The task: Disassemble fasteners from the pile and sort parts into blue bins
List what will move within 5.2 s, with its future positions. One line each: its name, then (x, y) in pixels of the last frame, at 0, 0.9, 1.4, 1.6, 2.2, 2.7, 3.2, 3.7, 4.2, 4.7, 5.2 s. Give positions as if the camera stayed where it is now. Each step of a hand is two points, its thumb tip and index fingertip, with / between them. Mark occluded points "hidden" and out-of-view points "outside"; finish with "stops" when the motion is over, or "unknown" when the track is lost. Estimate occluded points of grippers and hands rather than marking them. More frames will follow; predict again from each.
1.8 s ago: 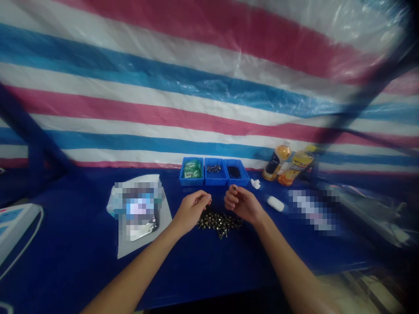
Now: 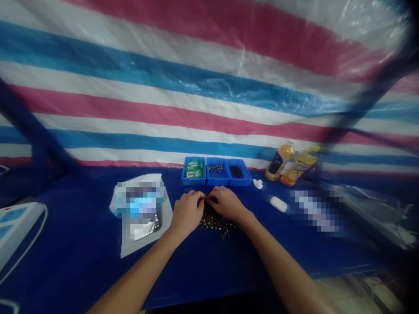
left hand: (201, 200)/(206, 199) (207, 191)/(209, 192) (212, 199)/(215, 198) (212, 199)/(215, 198) (214, 200)/(216, 196) (214, 198)/(216, 199) (210, 196)/(213, 197) (202, 197)/(205, 197) (210, 197)/(211, 199) (211, 194)/(213, 190) (208, 191)/(212, 195)
right hand: (209, 201)/(207, 200) (215, 193)/(212, 194) (217, 196)/(216, 198) (216, 198)/(215, 201) (219, 196)/(219, 200) (230, 188)/(232, 194) (234, 184)/(234, 185) (217, 200)/(211, 200) (216, 199)/(213, 199) (220, 192)/(219, 198) (235, 182)/(236, 187)

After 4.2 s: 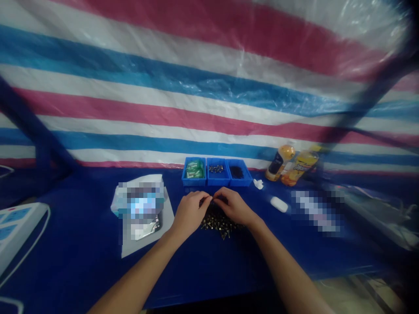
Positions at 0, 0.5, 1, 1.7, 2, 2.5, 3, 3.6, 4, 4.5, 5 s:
left hand: (210, 198)/(212, 200) (211, 194)/(213, 190) (208, 192)/(213, 195) (206, 197)/(207, 196) (207, 197)/(209, 195) (217, 202)/(216, 197) (212, 196)/(215, 194) (210, 196)/(214, 196) (203, 197)/(206, 194) (209, 200)/(213, 197) (216, 204)/(217, 203)
right hand: (217, 200)/(214, 200) (220, 193)/(219, 199) (235, 183)/(236, 187) (216, 196)/(207, 196) (217, 195)/(213, 196) (220, 193)/(221, 195) (226, 189)/(226, 198) (233, 184)/(230, 186) (219, 203)/(212, 201) (220, 205)/(219, 203) (219, 203)/(220, 202)

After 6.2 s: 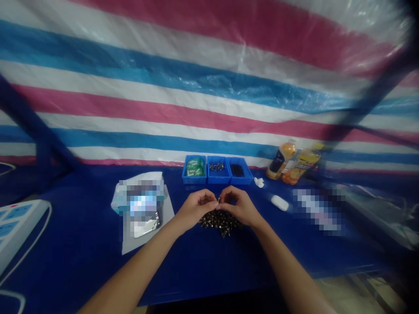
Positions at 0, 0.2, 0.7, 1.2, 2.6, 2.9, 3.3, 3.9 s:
small black metal fastener: (218, 201) (217, 197) (216, 199) (238, 185) hidden hidden hidden hidden
left hand: (217, 203)/(216, 203) (217, 202)/(215, 203) (216, 199)/(215, 201) (210, 188)/(211, 194) (203, 191)/(206, 194) (204, 192)/(206, 195) (204, 193)/(207, 195) (218, 204)/(220, 195)
right hand: (217, 207)/(221, 200) (218, 206)/(216, 194) (219, 202)/(216, 200) (239, 182)/(237, 191) (222, 208)/(218, 208) (221, 203)/(219, 204) (225, 204)/(221, 205) (219, 200)/(220, 200)

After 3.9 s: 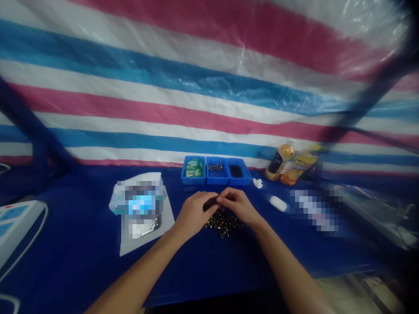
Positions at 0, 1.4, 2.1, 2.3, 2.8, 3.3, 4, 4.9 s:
left hand: (217, 205)/(219, 197) (211, 197)/(214, 194) (203, 197)/(207, 195) (202, 199)/(207, 198) (214, 200)/(215, 197) (215, 200)/(216, 199) (213, 197)/(215, 199) (209, 204)/(210, 203)
right hand: (219, 201)/(220, 201) (234, 186)/(235, 193) (224, 200)/(222, 197) (220, 203)/(211, 198) (220, 200)/(216, 199) (219, 197)/(220, 203) (238, 181)/(236, 188) (216, 208)/(213, 207)

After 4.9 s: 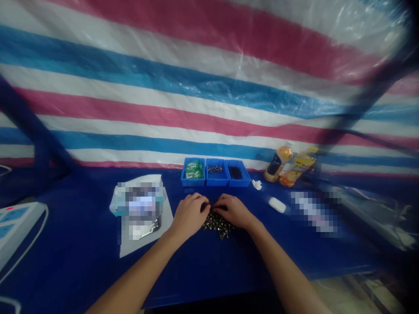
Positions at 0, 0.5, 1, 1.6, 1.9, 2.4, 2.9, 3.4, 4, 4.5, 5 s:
small black metal fastener: hidden hidden (217, 200) (215, 199) (216, 200) (221, 197) (237, 192) hidden hidden hidden hidden
right hand: (216, 210)/(212, 210) (215, 209)/(213, 209) (220, 200)/(218, 202) (220, 198)/(217, 203) (219, 199)/(218, 205) (223, 197)/(223, 203) (239, 194)/(238, 193) (231, 191)/(232, 198) (229, 193)/(228, 193) (222, 210)/(225, 211) (225, 208)/(222, 208)

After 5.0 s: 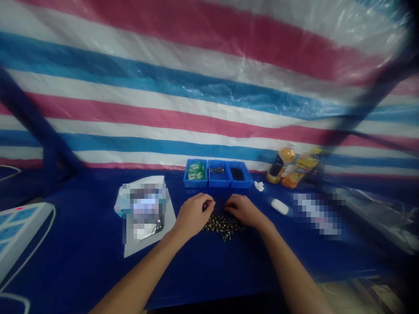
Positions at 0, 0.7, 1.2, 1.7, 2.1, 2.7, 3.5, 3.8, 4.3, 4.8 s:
small black metal fastener: hidden hidden hidden hidden hidden hidden hidden (216, 202) (217, 200) (225, 194)
left hand: (213, 203)/(215, 204) (219, 205)/(221, 201) (217, 203)/(220, 200) (216, 201)/(219, 202) (215, 202)/(218, 203) (207, 203)/(209, 203) (208, 203)/(213, 203) (214, 203)/(217, 203) (214, 203)/(217, 204) (215, 200)/(217, 194)
right hand: (227, 209)/(224, 209) (222, 200)/(223, 204) (224, 203)/(223, 207) (231, 194)/(231, 201) (236, 186)/(232, 186) (220, 210)/(214, 208) (219, 206)/(216, 206) (220, 203)/(216, 204) (221, 200)/(218, 204) (229, 194)/(227, 197)

